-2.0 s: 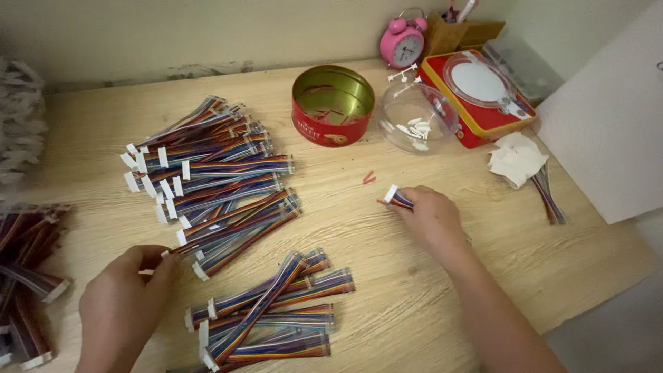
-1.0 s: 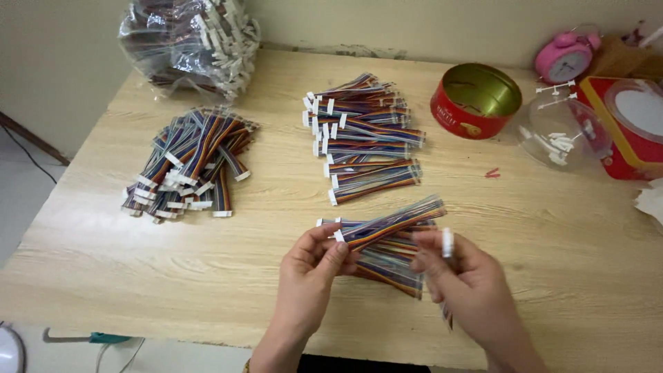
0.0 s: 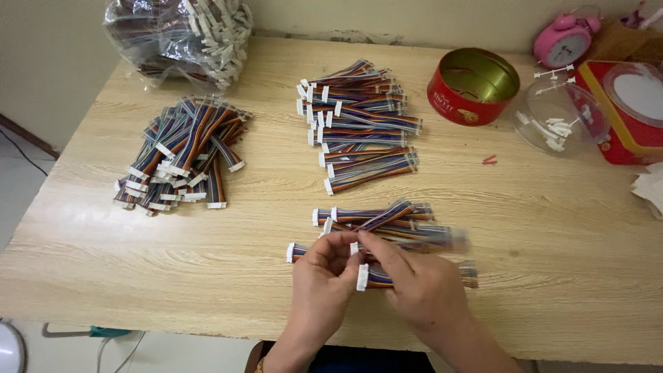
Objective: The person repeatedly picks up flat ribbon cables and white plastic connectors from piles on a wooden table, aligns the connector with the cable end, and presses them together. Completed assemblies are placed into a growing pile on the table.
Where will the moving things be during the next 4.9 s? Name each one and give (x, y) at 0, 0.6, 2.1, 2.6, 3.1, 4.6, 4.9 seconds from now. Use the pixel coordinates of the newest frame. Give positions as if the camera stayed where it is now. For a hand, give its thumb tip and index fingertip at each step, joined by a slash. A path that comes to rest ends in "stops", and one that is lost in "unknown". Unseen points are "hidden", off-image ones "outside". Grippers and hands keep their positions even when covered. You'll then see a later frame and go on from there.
rainbow ribbon cable with white connector: (416, 277) (413, 267) (411, 279) (413, 278) (414, 269) (527, 201) (526, 183)
rainbow ribbon cable with white connector: (412, 242) (415, 239) (425, 251) (428, 254) (425, 245) (390, 228) (390, 228)
left hand: (360, 254)/(359, 238) (361, 257)/(360, 241) (365, 255)/(347, 230) (370, 257)/(356, 237) (359, 251)/(362, 236) (324, 202)/(307, 195) (324, 200)/(312, 197)
right hand: (386, 274)/(368, 232) (375, 281)/(368, 242) (395, 286)/(367, 245) (379, 283)/(375, 244) (374, 285)/(371, 238) (499, 188)/(508, 188) (494, 172)/(500, 169)

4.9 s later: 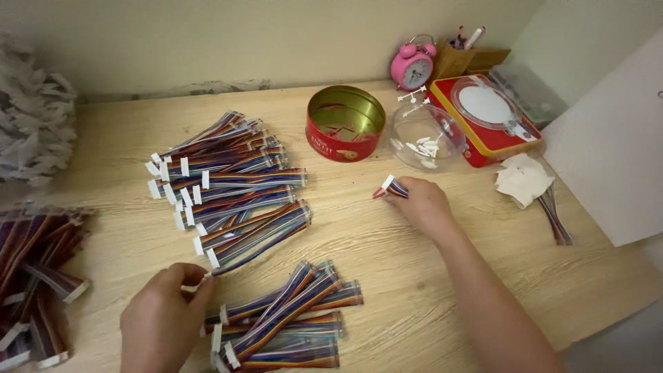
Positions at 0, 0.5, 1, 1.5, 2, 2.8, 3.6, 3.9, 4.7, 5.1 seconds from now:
rainbow ribbon cable with white connector: (414, 200) (414, 203) (387, 298) (324, 362) (327, 366) (312, 369) (319, 355) (318, 351) (318, 360) (323, 355)
rainbow ribbon cable with white connector: (261, 248) (247, 277) (254, 314) (269, 334) (328, 348) (307, 365) (308, 340) (293, 342) (301, 344) (307, 336)
small red plastic strip: (377, 192) (361, 231) (335, 296) outside outside hidden hidden hidden hidden hidden
left hand: (212, 283)/(198, 281) (207, 315)/(202, 300) (204, 335)/(213, 311) (230, 342)/(236, 320) (263, 358)/(261, 331) (257, 354)/(231, 324) (264, 350)/(228, 327) (262, 342)/(227, 326) (268, 343)/(240, 330) (268, 348)/(250, 324)
right hand: (385, 196)/(391, 190) (386, 200)/(393, 195) (359, 282)/(343, 263) outside/(264, 338) outside/(266, 345) (281, 363)/(260, 338) (288, 357)/(259, 335) (283, 367)/(258, 337) (288, 366)/(264, 337) (307, 366)/(271, 335)

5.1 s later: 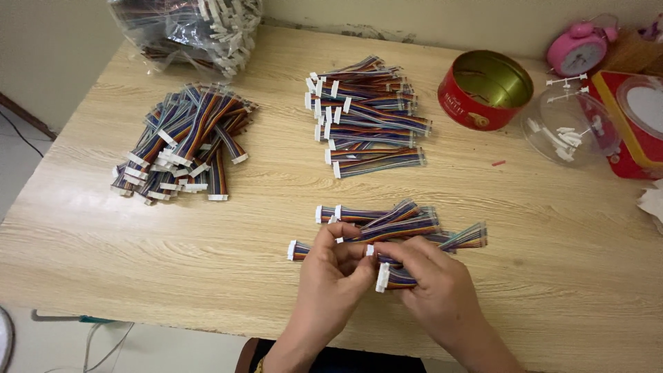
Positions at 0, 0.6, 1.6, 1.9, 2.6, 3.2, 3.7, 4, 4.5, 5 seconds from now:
rainbow ribbon cable with white connector: (420, 278) (416, 281) (427, 265) (443, 264) (430, 254) (433, 257) (435, 262) (449, 260) (442, 267) (434, 272)
rainbow ribbon cable with white connector: (429, 243) (430, 248) (399, 237) (415, 235) (392, 224) (403, 230) (399, 230) (400, 231) (402, 234) (404, 238)
left hand: (371, 257)/(359, 234) (373, 252)/(356, 241) (353, 245)/(357, 230) (355, 250)/(360, 235) (356, 252)/(360, 239) (351, 241)/(359, 231) (357, 255)/(365, 243) (355, 252)/(362, 238) (360, 252)/(365, 241) (362, 258)/(368, 244)
right hand: (399, 284)/(382, 244) (384, 274)/(378, 246) (382, 290)/(390, 230) (386, 268)/(403, 266) (376, 259)/(392, 260) (386, 257)/(394, 260) (380, 264)/(395, 268) (392, 265)/(406, 265) (386, 268)/(399, 272) (382, 270)/(398, 274)

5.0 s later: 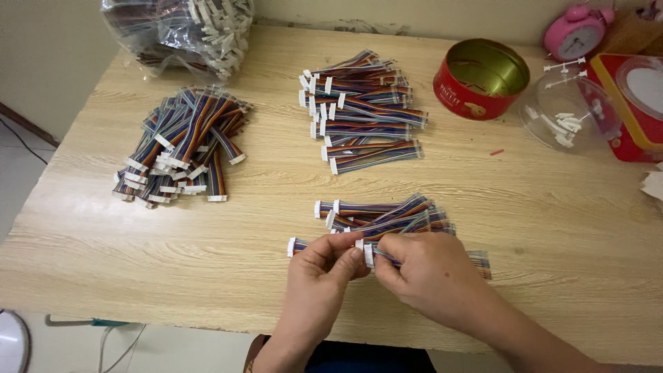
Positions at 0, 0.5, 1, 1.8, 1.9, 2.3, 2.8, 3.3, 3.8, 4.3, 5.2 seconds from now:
rainbow ribbon cable with white connector: (427, 260) (428, 260) (434, 258) (414, 249) (414, 249) (412, 253) (417, 250) (416, 250) (426, 262) (420, 257) (540, 176)
rainbow ribbon cable with white connector: (398, 228) (400, 222) (399, 223) (402, 240) (402, 241) (403, 241) (405, 244) (403, 240) (403, 228) (396, 222) (394, 221)
left hand: (357, 250)/(363, 236) (357, 246)/(361, 235) (352, 244)/(356, 230) (353, 245)/(361, 234) (356, 247)/(364, 236) (357, 251)/(358, 236) (356, 251)/(363, 237) (352, 249)/(358, 235) (355, 253)/(362, 240) (351, 250)/(358, 238) (335, 187)/(326, 167)
right hand: (376, 260)/(392, 264) (377, 255)/(390, 255) (377, 257)/(393, 259) (372, 260)/(360, 228) (371, 262)/(357, 234) (370, 261)/(364, 243) (374, 263)/(362, 242) (370, 261)/(366, 242) (375, 265)/(393, 266) (371, 261)/(385, 262) (510, 165)/(520, 160)

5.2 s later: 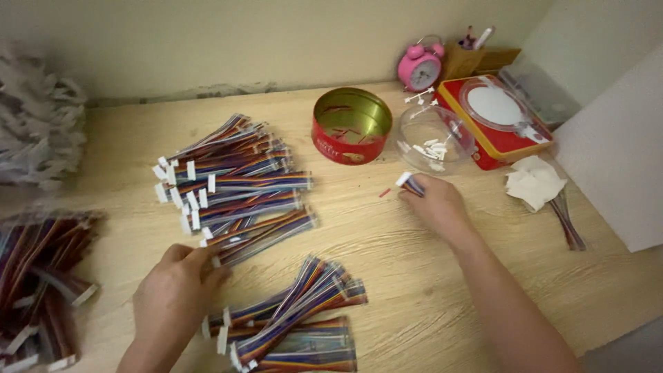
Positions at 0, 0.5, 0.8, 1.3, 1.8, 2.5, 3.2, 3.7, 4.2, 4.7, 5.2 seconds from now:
rainbow ribbon cable with white connector: (429, 197) (413, 195) (395, 237) (336, 360) (339, 370) (327, 365) outside outside (332, 372) outside outside
rainbow ribbon cable with white connector: (266, 241) (259, 237) (240, 258) (271, 308) (309, 320) (324, 321) (350, 337) (332, 328) (331, 327) (345, 333) (335, 333)
small red plastic strip: (385, 193) (364, 218) (348, 236) (312, 296) outside outside hidden hidden hidden hidden hidden
left hand: (227, 271)/(212, 250) (218, 270)/(206, 261) (202, 286)/(192, 285) (210, 343)/(207, 320) (259, 369)/(250, 344) (265, 361)/(259, 341) (267, 364)/(251, 341) (261, 361)/(227, 341) (269, 367)/(239, 340) (269, 372)/(244, 343) (263, 358)/(236, 355)
right hand: (401, 192)/(409, 184) (387, 194)/(397, 189) (358, 243)/(349, 228) (294, 358)/(290, 345) outside/(257, 352) outside/(262, 355) outside/(264, 368) outside/(258, 358) outside/(267, 354) outside/(267, 370) outside/(259, 361)

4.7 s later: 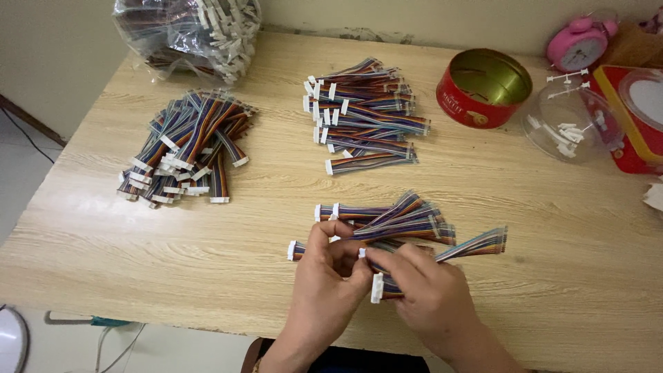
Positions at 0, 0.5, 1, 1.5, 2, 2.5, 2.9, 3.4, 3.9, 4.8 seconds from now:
rainbow ribbon cable with white connector: (417, 287) (416, 284) (410, 282) (428, 266) (428, 265) (436, 266) (438, 264) (482, 249) (487, 215) (475, 247)
rainbow ribbon cable with white connector: (437, 255) (427, 253) (423, 253) (421, 242) (413, 243) (403, 233) (407, 231) (388, 246) stops
left hand: (366, 261)/(351, 234) (362, 251)/(346, 238) (361, 252)/(346, 238) (358, 254)/(364, 240) (352, 248)/(359, 237) (356, 253)/(363, 241) (367, 261)/(372, 247) (325, 236)/(319, 217) (329, 182)/(336, 163) (367, 293)/(365, 212)
right hand: (390, 288)/(373, 251) (385, 273)/(364, 246) (389, 284)/(363, 245) (382, 276)/(367, 235) (377, 280)/(367, 234) (378, 269)/(396, 268) (380, 271)/(395, 271) (427, 242)/(439, 249) (444, 214)/(453, 203) (449, 238)/(444, 237)

